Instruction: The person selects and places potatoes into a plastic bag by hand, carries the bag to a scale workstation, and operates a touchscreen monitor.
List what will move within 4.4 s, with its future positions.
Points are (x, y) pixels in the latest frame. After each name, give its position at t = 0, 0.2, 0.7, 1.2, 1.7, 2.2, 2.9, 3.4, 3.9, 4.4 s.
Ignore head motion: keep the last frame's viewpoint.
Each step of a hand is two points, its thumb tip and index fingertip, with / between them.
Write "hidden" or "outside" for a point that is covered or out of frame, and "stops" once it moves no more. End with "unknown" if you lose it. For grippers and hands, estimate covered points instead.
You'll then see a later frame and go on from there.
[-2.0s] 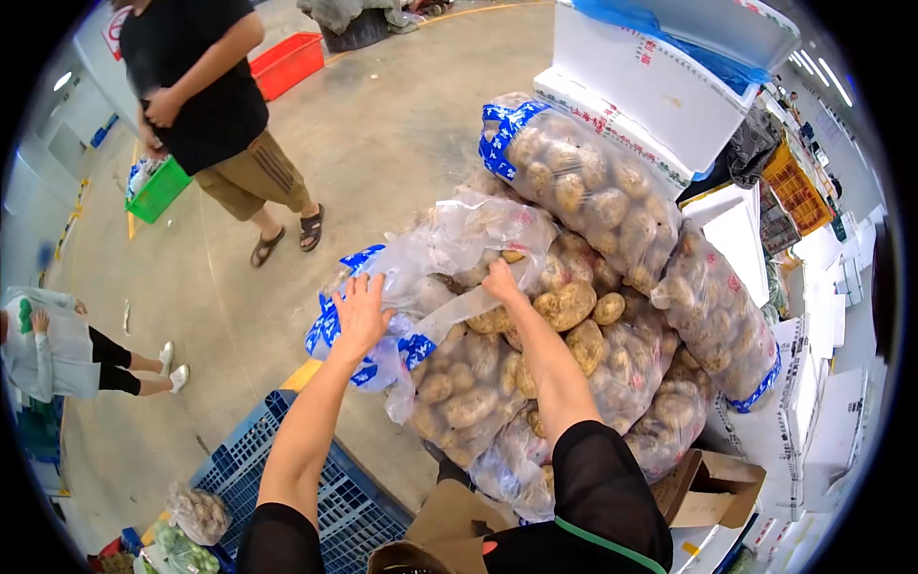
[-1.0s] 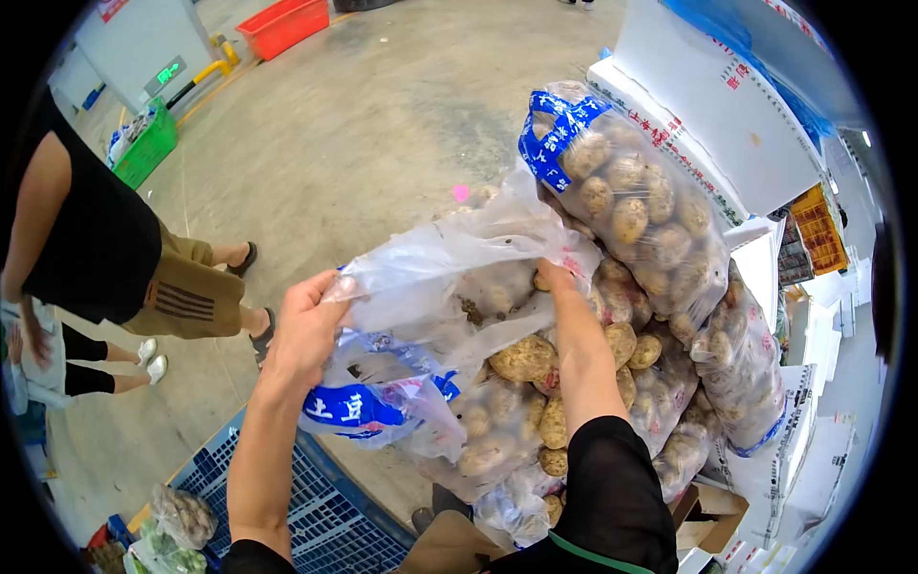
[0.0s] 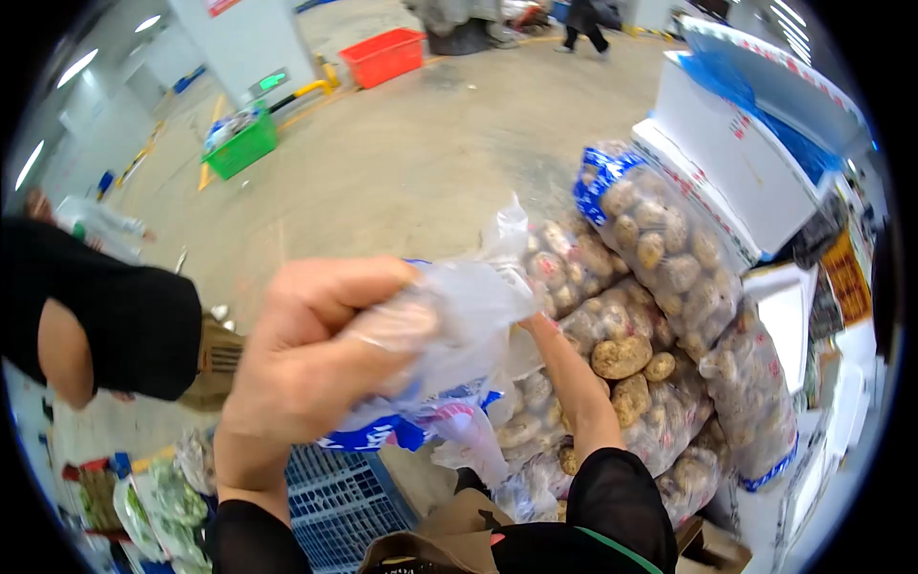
translucent potato sack with blue print: (452, 359) (342, 437) outside hidden hidden hidden hidden hidden hidden hidden
left hand: (425, 317)/(443, 323) outside/(410, 566) outside unknown
right hand: (494, 275)/(492, 265) (444, 344)/(436, 325) (328, 562)/(315, 542) outside outside unknown

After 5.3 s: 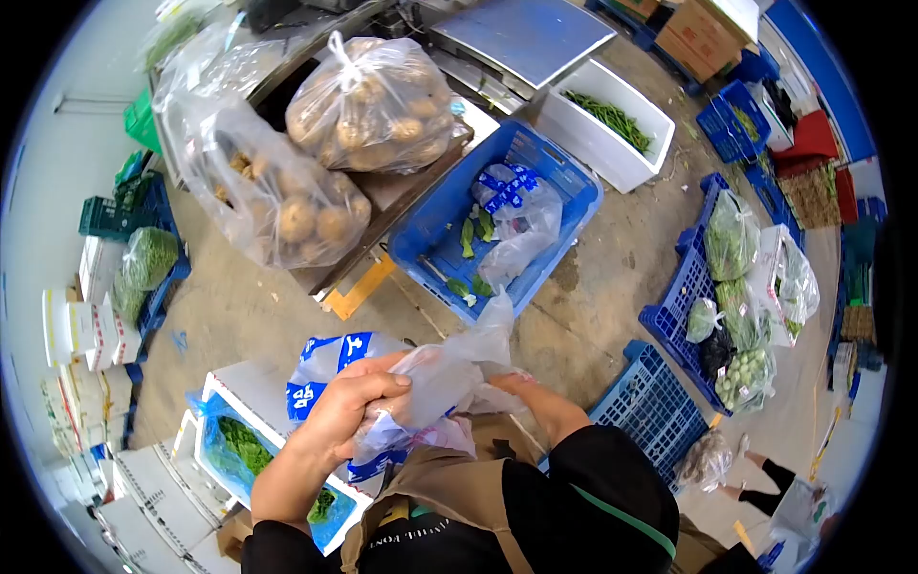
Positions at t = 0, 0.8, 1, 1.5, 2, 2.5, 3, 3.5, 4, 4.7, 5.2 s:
translucent potato sack with blue print: (416, 395) (410, 318) (428, 303) (413, 333) (443, 286) (487, 249) (491, 224) (486, 237) stops
pair of potatoes: hidden hidden hidden hidden hidden (623, 286) (573, 312) (224, 183) (263, 167) (263, 167) hidden
open clear plastic bag of potatoes: (265, 194) (265, 194) (265, 194) (265, 194) (265, 194) (265, 194) (265, 194) (265, 194) (254, 183) (268, 172) (284, 191)
left hand: (403, 383)/(433, 360) (589, 364)/(599, 341) (639, 392)/(641, 354) (695, 441)/(680, 384) (571, 311)/(586, 285) (485, 181)/(500, 175) (469, 239)/(463, 217) (261, 198)/(253, 175) (231, 207)/(237, 187) (243, 193)/(230, 151) (427, 283)/(433, 264)
right hand: (493, 364)/(499, 360) (494, 313)/(500, 306) (471, 281)/(479, 276) (484, 329)/(492, 318) (494, 340)/(508, 327) (663, 301)/(636, 270) (610, 335)/(592, 295) (200, 199)/(200, 152) (269, 198)/(271, 176) (394, 205)/(404, 201) (462, 388)/(468, 381)

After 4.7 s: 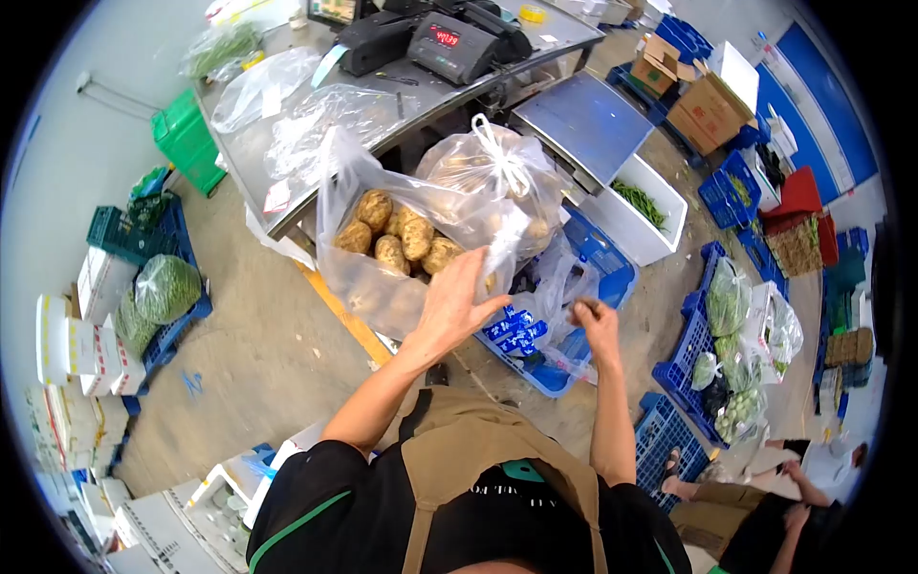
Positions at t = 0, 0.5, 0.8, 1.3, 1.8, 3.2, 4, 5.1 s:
open clear plastic bag of potatoes: (402, 244) (423, 268) stops
left hand: (503, 297)/(481, 248) (598, 367)/(602, 355) (625, 439)/(631, 431) (634, 479)/(638, 482) (592, 571)/(593, 570) outside outside outside
right hand: (575, 309)/(573, 304) (569, 441)/(569, 435) (590, 512)/(584, 511) (510, 547)/(507, 547) outside outside outside outside

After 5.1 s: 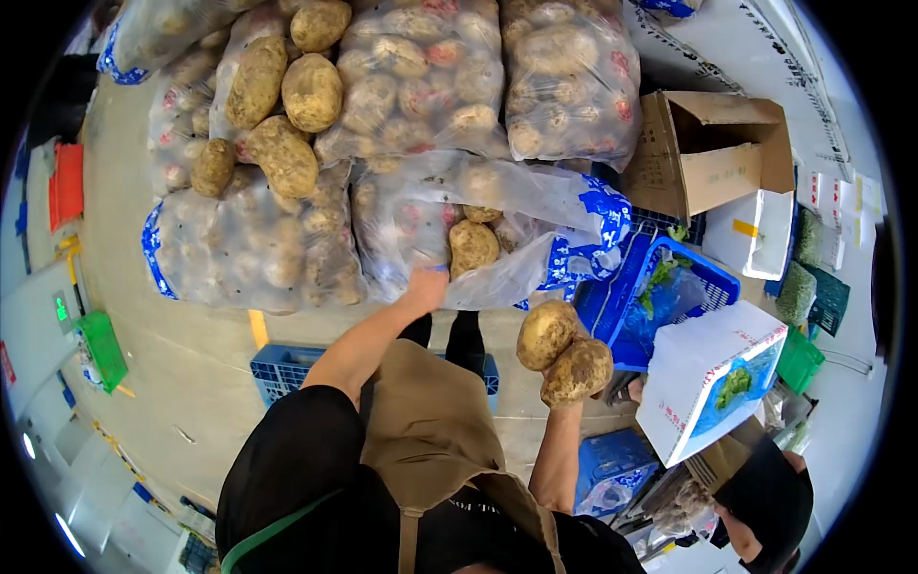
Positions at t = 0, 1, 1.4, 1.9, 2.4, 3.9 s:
dirt-speckled potato: (577, 373) (599, 369) (612, 376) (660, 501) (614, 570) outside
oval yellow-brown potato: (546, 333) (562, 338) (572, 346) (591, 406) (598, 490) (635, 551)
large potato: (482, 210) (482, 210) (476, 184) (488, 243) (586, 409) (721, 511)
left hand: (441, 287)/(442, 282) (496, 258)/(452, 228) (500, 203)/(477, 173) (481, 234)/(493, 224) (600, 420)/(601, 394) (731, 517)/(726, 504)
right hand: (557, 356)/(563, 338) (614, 386)/(596, 343) (616, 396)/(605, 351) (611, 474)/(611, 416) (581, 540)/(595, 507) outside/(626, 563)

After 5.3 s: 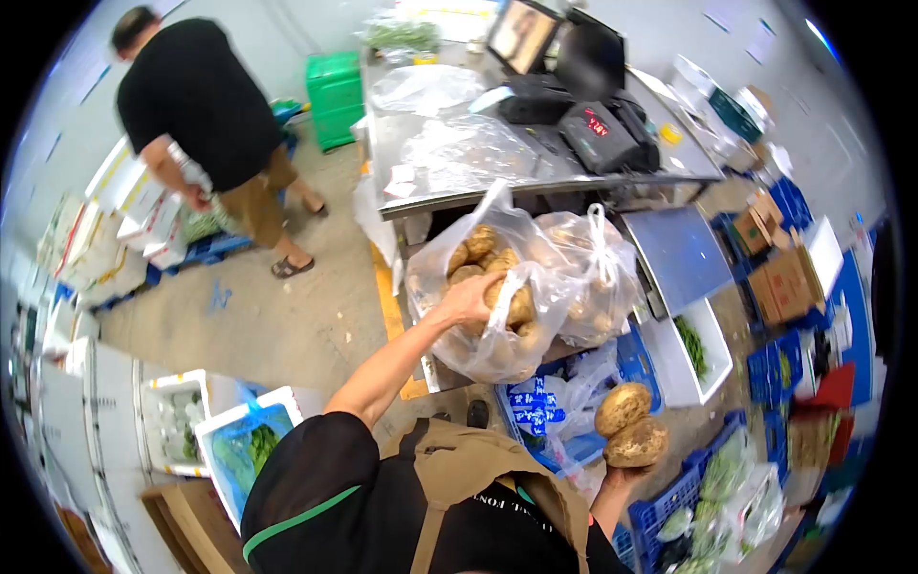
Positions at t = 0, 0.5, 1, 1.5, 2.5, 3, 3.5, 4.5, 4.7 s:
open clear plastic bag of potatoes: (488, 294) (488, 294) (480, 300) (476, 288) (479, 279) (477, 279) (481, 290) (487, 285) (488, 286)
dirt-speckled potato: (635, 443) (602, 272) (490, 255) (460, 265) hidden hidden hidden hidden hidden
oval yellow-brown potato: (622, 409) (575, 242) (476, 273) (469, 241) hidden hidden (471, 245) stops
large potato: (509, 298) (500, 275) (498, 294) (497, 313) stops
left hand: (505, 318)/(503, 272) (511, 331)/(502, 281) (437, 276)/(425, 246) (435, 205)/(411, 173) (439, 242)/(409, 203) (413, 215)/(406, 179) (438, 191)/(436, 191) (476, 193)/(482, 192) (478, 184)/(486, 191)
right hand: (651, 468)/(651, 427) (630, 277)/(609, 240) (500, 269)/(493, 239) (466, 279)/(462, 247) (480, 351)/(472, 335) (520, 349)/(521, 340) (543, 358)/(542, 350) (568, 311)/(558, 294) (584, 288)/(579, 274)

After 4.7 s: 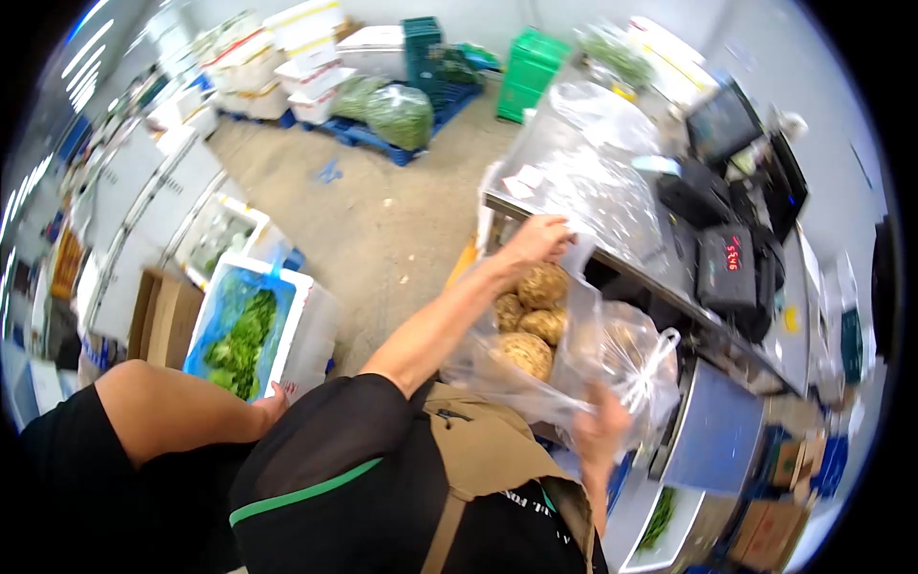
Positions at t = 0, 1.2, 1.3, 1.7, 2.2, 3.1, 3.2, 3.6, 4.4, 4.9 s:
open clear plastic bag of potatoes: (524, 327) (485, 338) (499, 338) (503, 322) (482, 292) (486, 292) (487, 293) (494, 292) (494, 289) (501, 282)
small oblong potato: hidden hidden hidden hidden hidden (463, 298) (464, 299) (468, 306) (452, 310) (486, 286)
left hand: (565, 228)/(569, 240) (509, 374)/(538, 338) (506, 387)/(529, 346) (513, 363)/(530, 325) (504, 326)/(523, 313) (458, 294)/(473, 283) (450, 303)/(471, 289) (438, 309)/(463, 299) (431, 298)/(466, 308) (478, 277)/(507, 275)
right hand: (586, 400)/(592, 383) (571, 394)/(585, 377) (564, 397)/(578, 386) (573, 386)/(585, 383) (529, 348)/(552, 352) (490, 355)/(543, 360) (485, 363)/(536, 363) (455, 339)/(489, 354) (475, 394)/(471, 372) (501, 385)/(493, 370)

